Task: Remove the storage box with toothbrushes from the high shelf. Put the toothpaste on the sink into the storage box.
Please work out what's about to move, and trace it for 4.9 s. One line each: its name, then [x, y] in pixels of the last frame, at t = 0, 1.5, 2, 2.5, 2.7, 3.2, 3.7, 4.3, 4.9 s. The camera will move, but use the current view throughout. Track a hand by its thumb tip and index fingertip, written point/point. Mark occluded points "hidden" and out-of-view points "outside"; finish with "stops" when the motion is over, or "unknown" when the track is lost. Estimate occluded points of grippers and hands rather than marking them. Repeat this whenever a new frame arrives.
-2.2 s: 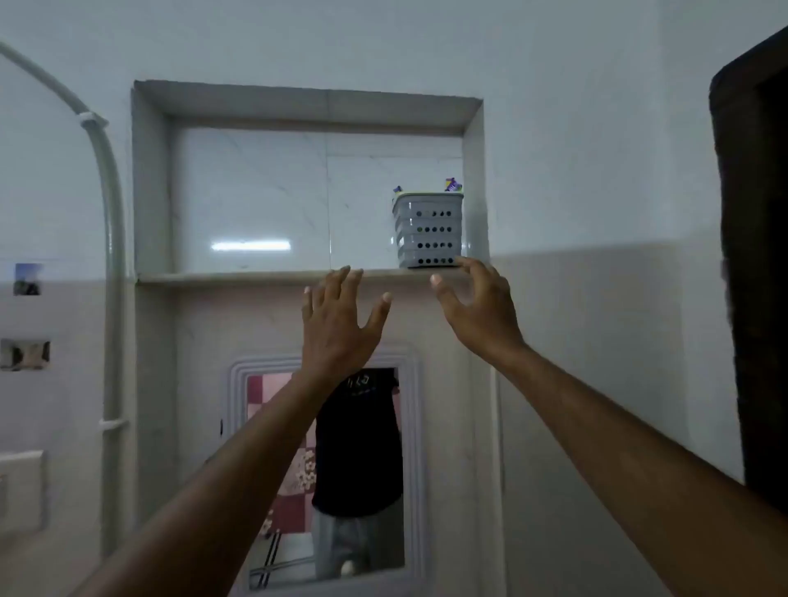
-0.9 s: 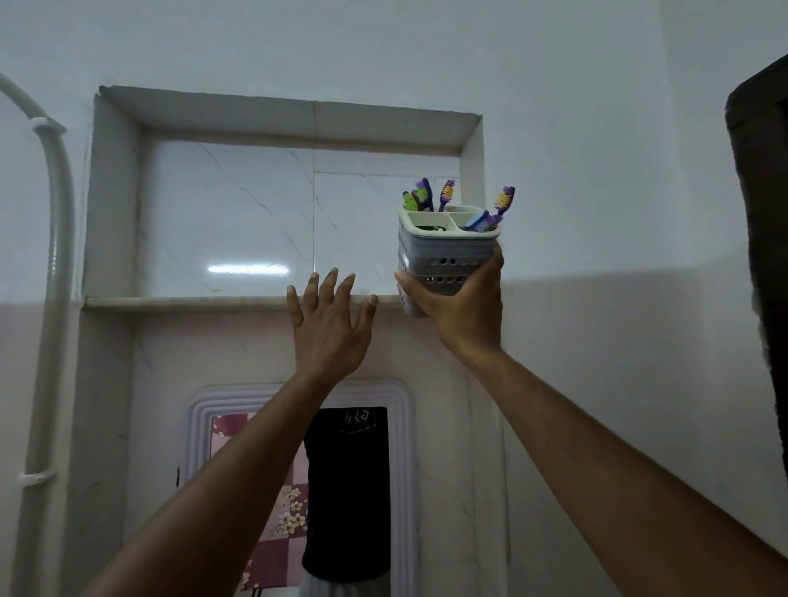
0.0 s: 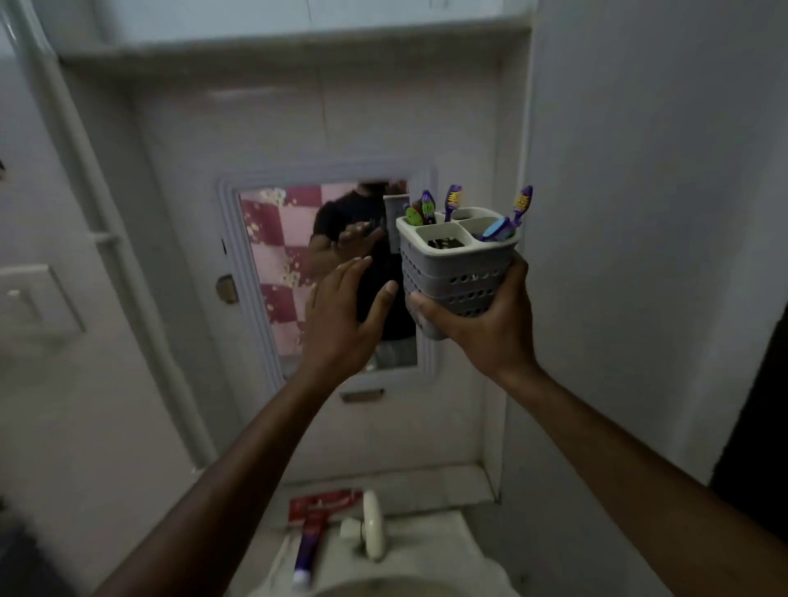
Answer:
gray perforated toothbrush holder: [457, 268] [430, 529] [426, 527] [429, 527] [430, 529] [431, 528] [411, 514] [423, 520] [424, 521]
red and purple toothpaste tube: [309, 545] [307, 541] [307, 508] [369, 468] [405, 472] [437, 504] [417, 493] [430, 500] [431, 498]
orange-red Closeup toothpaste tube: [325, 502] [325, 502] [325, 502] [325, 502] [325, 502] [325, 502] [325, 502] [327, 508] [362, 472]
left hand: [389, 285]/[369, 261] [316, 567]/[298, 559] [318, 526]/[308, 517] [393, 483]/[367, 459] [425, 486]/[401, 460] [416, 471]/[404, 464] [338, 496]/[337, 497] [330, 514]/[326, 506] [349, 480]/[349, 473]
right hand: [418, 300]/[492, 246] [396, 566]/[462, 539] [399, 553]/[454, 528] [404, 557]/[453, 528] [403, 554]/[450, 530] [406, 553]/[450, 529] [388, 539]/[432, 519] [399, 556]/[445, 527] [400, 553]/[443, 525]

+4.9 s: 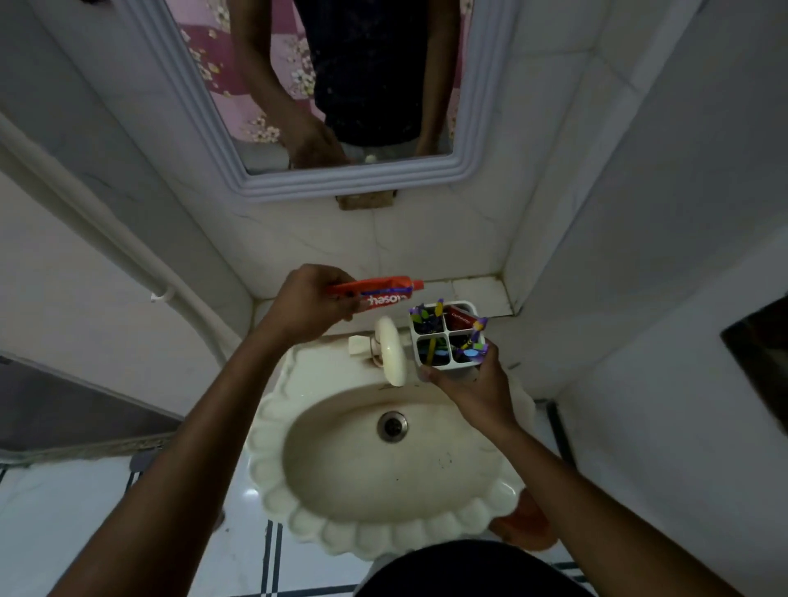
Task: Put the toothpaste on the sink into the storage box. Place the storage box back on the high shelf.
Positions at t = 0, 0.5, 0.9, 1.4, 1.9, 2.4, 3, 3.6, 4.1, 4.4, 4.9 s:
gray perforated toothbrush holder: [448, 338] [458, 342] [461, 341] [459, 341] [460, 341] [456, 342] [468, 332] [625, 66] hidden hidden hidden
red and purple toothpaste tube: [461, 318] [462, 320] [464, 318] [464, 319] [463, 318] [464, 320] [476, 289] outside hidden hidden hidden
orange-red Closeup toothpaste tube: [376, 292] [435, 339] [447, 350] [445, 347] [444, 352] [441, 350] [451, 306] outside hidden hidden hidden
left hand: [360, 301]/[358, 292] [427, 318]/[430, 313] [435, 329]/[446, 329] [437, 318]/[442, 317] [431, 342]/[427, 339] [426, 306]/[422, 311] [415, 308]/[396, 277] [440, 6]/outside unknown
right hand: [422, 370]/[467, 339] [432, 376]/[468, 345] [435, 375]/[473, 340] [433, 373]/[475, 336] [433, 374]/[474, 335] [423, 379]/[487, 333] [433, 340]/[501, 307] [569, 39]/outside unknown

